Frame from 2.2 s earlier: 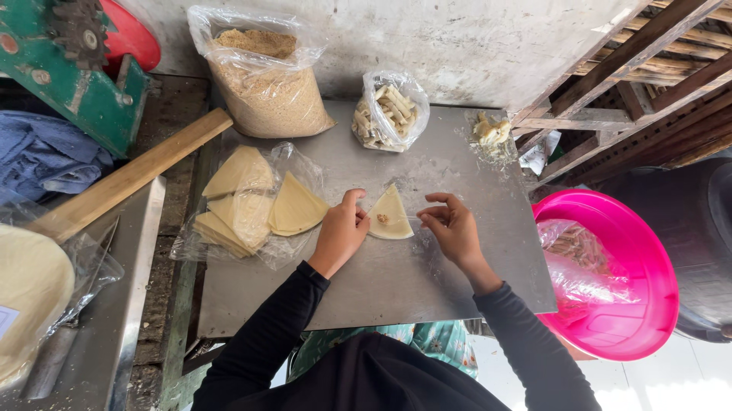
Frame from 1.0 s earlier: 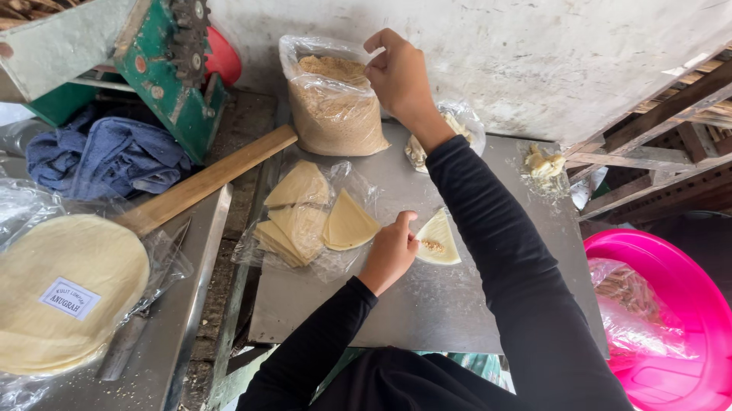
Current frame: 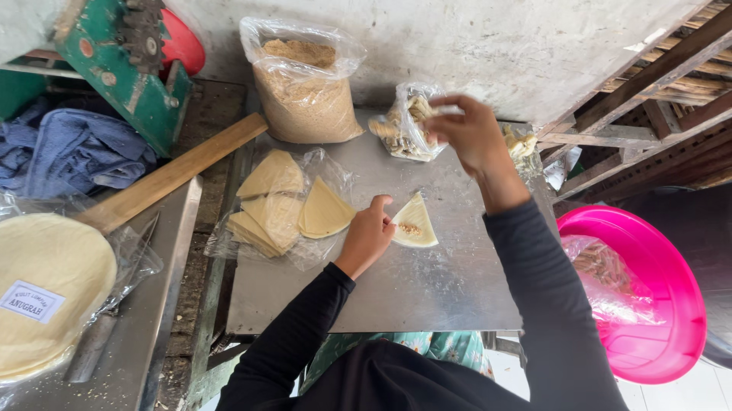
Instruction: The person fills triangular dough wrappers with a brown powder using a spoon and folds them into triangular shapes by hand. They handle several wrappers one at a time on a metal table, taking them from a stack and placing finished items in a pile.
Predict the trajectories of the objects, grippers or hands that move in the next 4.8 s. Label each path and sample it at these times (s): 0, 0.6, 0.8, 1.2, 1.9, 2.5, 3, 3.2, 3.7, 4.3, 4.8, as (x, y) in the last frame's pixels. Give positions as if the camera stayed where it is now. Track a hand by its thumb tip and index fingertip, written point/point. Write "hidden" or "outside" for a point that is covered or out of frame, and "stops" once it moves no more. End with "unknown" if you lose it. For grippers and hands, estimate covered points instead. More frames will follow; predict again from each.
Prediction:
clear plastic spoon: (407, 126) (429, 225) (427, 229) (444, 193) hidden hidden hidden hidden hidden hidden hidden
left hand: (392, 224)/(388, 200) (389, 218)/(387, 202) (386, 220)/(388, 200) (396, 224)/(389, 199) (403, 225)/(398, 199) (407, 228)/(402, 202) (401, 230)/(405, 202) (405, 228)/(406, 201) (407, 227)/(405, 202) (403, 237)/(412, 217) (408, 236)/(410, 211)
right hand: (430, 123)/(433, 105) (448, 225)/(452, 210) (446, 234)/(447, 223) (469, 194)/(479, 188) (384, 98)/(386, 75) (429, 237)/(435, 220) (413, 229)/(418, 210) (412, 234)/(419, 211) (433, 228)/(429, 210) (422, 235)/(420, 203) (415, 232)/(420, 205)

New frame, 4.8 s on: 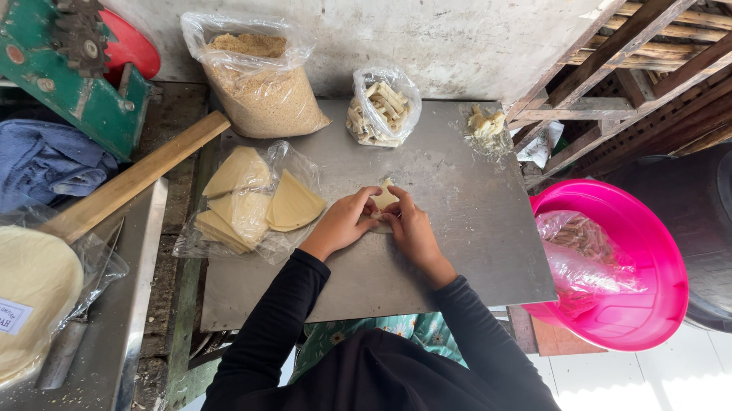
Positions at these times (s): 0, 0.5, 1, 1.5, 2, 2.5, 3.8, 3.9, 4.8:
triangular dough wrapper: (384, 200) (382, 194) (385, 190) (386, 193) (384, 190) (380, 172) hidden hidden hidden
left hand: (379, 217)/(379, 192) (374, 203)/(368, 178) (379, 203)/(382, 184) (378, 207)/(381, 185) (375, 199)/(377, 179) (377, 164)/(363, 147) (369, 203)/(358, 174) (365, 208)/(355, 178) (366, 210)/(361, 185)
right hand: (387, 213)/(390, 185) (385, 207)/(393, 181) (388, 204)/(390, 178) (388, 211)/(395, 179) (389, 205)/(397, 175) (386, 165)/(399, 145) (411, 104)/(416, 82) (411, 162)/(396, 142) (405, 187)/(391, 166)

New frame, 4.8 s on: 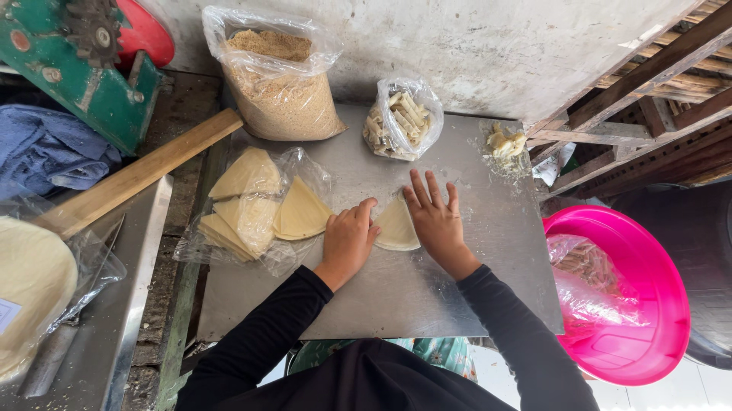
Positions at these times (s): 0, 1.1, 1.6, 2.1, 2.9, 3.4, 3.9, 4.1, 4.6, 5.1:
clear plastic spoon: hidden hidden (294, 50) (277, 40) (305, 31) (320, 33) (347, 42) (384, 95) (418, 220) (415, 228)
right hand: (420, 208)/(407, 186) (349, 65)/(349, 48) (316, 50)/(310, 34) (282, 28)/(279, 10) outside (346, 1)/outside (380, 27)/(381, 21) (413, 77)/(416, 69) (441, 202)/(444, 194) (438, 225)/(442, 213)

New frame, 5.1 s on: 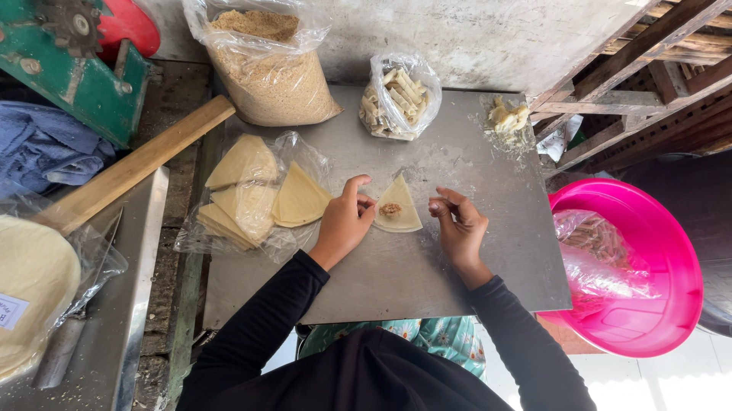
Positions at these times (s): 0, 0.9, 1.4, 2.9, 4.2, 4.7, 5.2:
clear plastic spoon: (413, 207) (419, 162) (286, 25) hidden hidden hidden hidden
triangular dough wrapper: (397, 208) (397, 208) (397, 208) (393, 200) (394, 198) (394, 196) (391, 186)
left hand: (374, 208)/(367, 179) (368, 209)/(370, 180) (378, 208)/(372, 178) (386, 213)/(381, 182) (384, 209)/(388, 188) (391, 215)/(391, 190) (387, 202)/(376, 175)
right hand: (436, 202)/(440, 191) (447, 152)/(451, 144) outside (401, 207)/(403, 188) (389, 230)/(399, 182) (398, 210)/(403, 178) (393, 203)/(397, 171)

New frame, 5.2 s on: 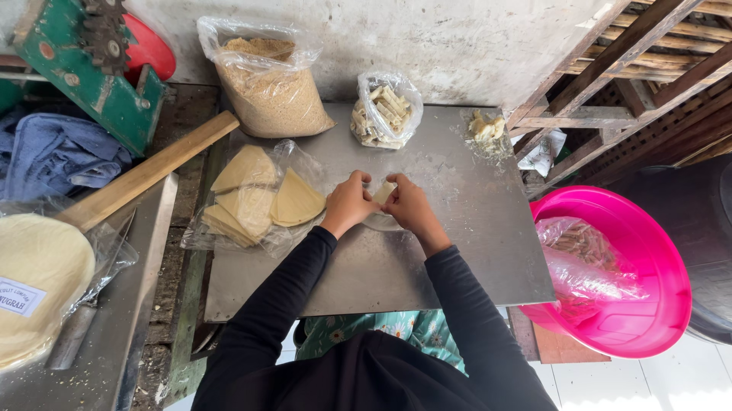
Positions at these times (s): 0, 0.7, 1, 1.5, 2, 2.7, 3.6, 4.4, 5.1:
left hand: (379, 205)/(368, 182) (378, 207)/(376, 188) (379, 205)/(377, 184) (382, 200)/(372, 179) (380, 196)/(376, 178) (380, 194)/(374, 172) (395, 162)/(394, 146) (372, 198)/(371, 180) (369, 215)/(368, 195)
right hand: (384, 207)/(388, 178) (389, 210)/(394, 188) (386, 207)/(392, 184) (390, 204)/(399, 186) (392, 197)/(396, 181) (390, 197)/(396, 178) (440, 162)/(449, 149) (499, 158)/(489, 140) (410, 201)/(386, 186)

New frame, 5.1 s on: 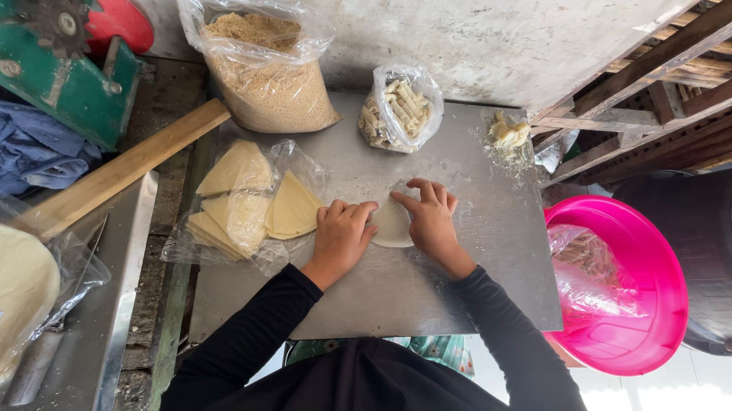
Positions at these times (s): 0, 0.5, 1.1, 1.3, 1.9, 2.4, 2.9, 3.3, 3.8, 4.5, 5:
clear plastic spoon: hidden hidden hidden hidden hidden (284, 25) (276, 8) (275, 20) (289, 6) (423, 174) (416, 225)
right hand: (420, 213)/(394, 196) (411, 220)/(391, 195) (423, 210)/(398, 188) (429, 215)/(398, 196) (345, 50)/(338, 10) (317, 29)/outside outside (301, 9)/outside (333, 3)/outside (463, 179)/(467, 165) (447, 228)/(449, 214)

